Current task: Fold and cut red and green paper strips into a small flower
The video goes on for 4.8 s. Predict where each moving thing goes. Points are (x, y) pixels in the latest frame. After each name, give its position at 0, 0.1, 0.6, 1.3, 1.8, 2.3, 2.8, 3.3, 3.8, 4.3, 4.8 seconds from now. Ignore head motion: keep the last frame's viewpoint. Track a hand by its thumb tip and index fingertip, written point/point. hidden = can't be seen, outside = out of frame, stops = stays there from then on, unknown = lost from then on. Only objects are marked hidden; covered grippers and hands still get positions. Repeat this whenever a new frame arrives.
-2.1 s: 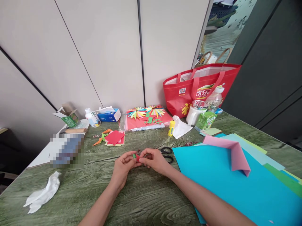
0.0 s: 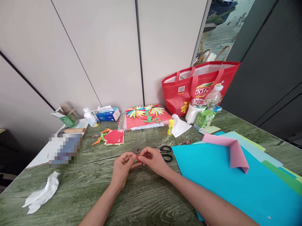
left hand: (137, 156)/(136, 157) (137, 156)/(136, 155) (136, 156)/(136, 154) (139, 159)/(138, 157) (141, 160)/(139, 159) (138, 157)/(135, 155) (141, 159)/(138, 157) (143, 161)/(141, 160) (142, 160)/(142, 159) (140, 159)/(141, 162) (137, 157)/(136, 164)

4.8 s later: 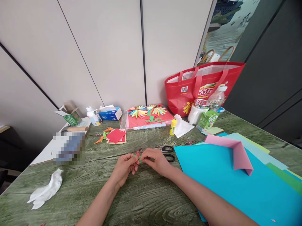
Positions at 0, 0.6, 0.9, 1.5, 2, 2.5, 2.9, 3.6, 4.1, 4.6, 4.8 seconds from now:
left hand: (140, 156)/(139, 163) (143, 158)/(142, 162) (143, 159)/(142, 153) (142, 157)/(141, 152) (142, 157)/(140, 154) (144, 158)/(140, 156) (143, 159)/(141, 155) (145, 160)/(141, 156) (146, 162)/(142, 159) (146, 160)/(141, 153) (147, 162)/(142, 155)
right hand: (142, 160)/(141, 162) (141, 159)/(143, 158) (142, 158)/(144, 156) (143, 156)/(143, 156) (142, 157)/(142, 155) (143, 158)/(144, 158) (142, 159)/(142, 157) (143, 157)/(144, 158) (143, 158)/(143, 160) (142, 157)/(141, 158) (142, 158)/(142, 160)

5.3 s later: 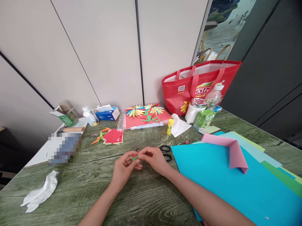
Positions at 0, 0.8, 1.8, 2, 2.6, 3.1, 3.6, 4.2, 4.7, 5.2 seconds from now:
left hand: (140, 160)/(138, 155) (140, 159)/(137, 154) (139, 161)/(138, 164) (140, 161)/(139, 163) (136, 155)/(136, 158) stops

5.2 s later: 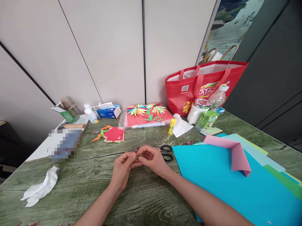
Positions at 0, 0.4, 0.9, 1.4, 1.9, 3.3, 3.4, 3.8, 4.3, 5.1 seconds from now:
small folded red and green paper piece: (137, 156) (138, 157) (138, 158) (138, 157) (133, 153) (130, 150) (130, 151) (132, 151) (133, 152) (131, 154)
black-handled scissors: (163, 152) (163, 152) (163, 152) (163, 152) (163, 152) (141, 166) (140, 167) (142, 166) stops
left hand: (137, 155)/(137, 158) (137, 155)/(138, 159) (137, 156)/(139, 159) (138, 156)/(139, 159) (132, 150)/(129, 155) (129, 149)/(128, 152) (130, 149)/(129, 153) (130, 149)/(131, 154) stops
right hand: (139, 159)/(139, 155) (140, 158)/(141, 155) (140, 158)/(141, 156) (139, 158)/(141, 156) (151, 151)/(146, 149) (138, 158)/(136, 162) (136, 162)/(138, 170) (137, 162)/(139, 170) (141, 162)/(138, 168) (140, 162)/(140, 171)

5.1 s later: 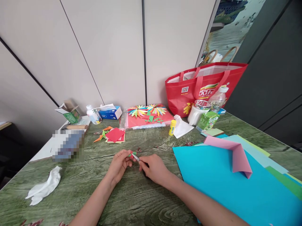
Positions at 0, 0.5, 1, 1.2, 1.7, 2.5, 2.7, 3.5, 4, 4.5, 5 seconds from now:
small folded red and green paper piece: (132, 154) (134, 153) (135, 155) (133, 154) (131, 153) (136, 161) (137, 161) (139, 159) (138, 155) stops
black-handled scissors: (143, 164) (145, 167) (148, 161) (148, 157) (149, 151) (160, 148) stops
left hand: (133, 152)/(131, 156) (134, 152)/(134, 156) (134, 151)/(134, 157) (134, 152)/(135, 154) (130, 152)/(132, 150) (139, 158)/(139, 156) (140, 158)/(139, 157) (140, 157)/(139, 152) (139, 156)/(139, 155) stops
right hand: (141, 163)/(140, 171) (141, 162)/(141, 167) (144, 161)/(142, 159) (143, 160)/(140, 155) (148, 153)/(143, 150) (141, 161)/(137, 162) (140, 162)/(138, 164) (140, 161)/(139, 158) (140, 158)/(140, 154) stops

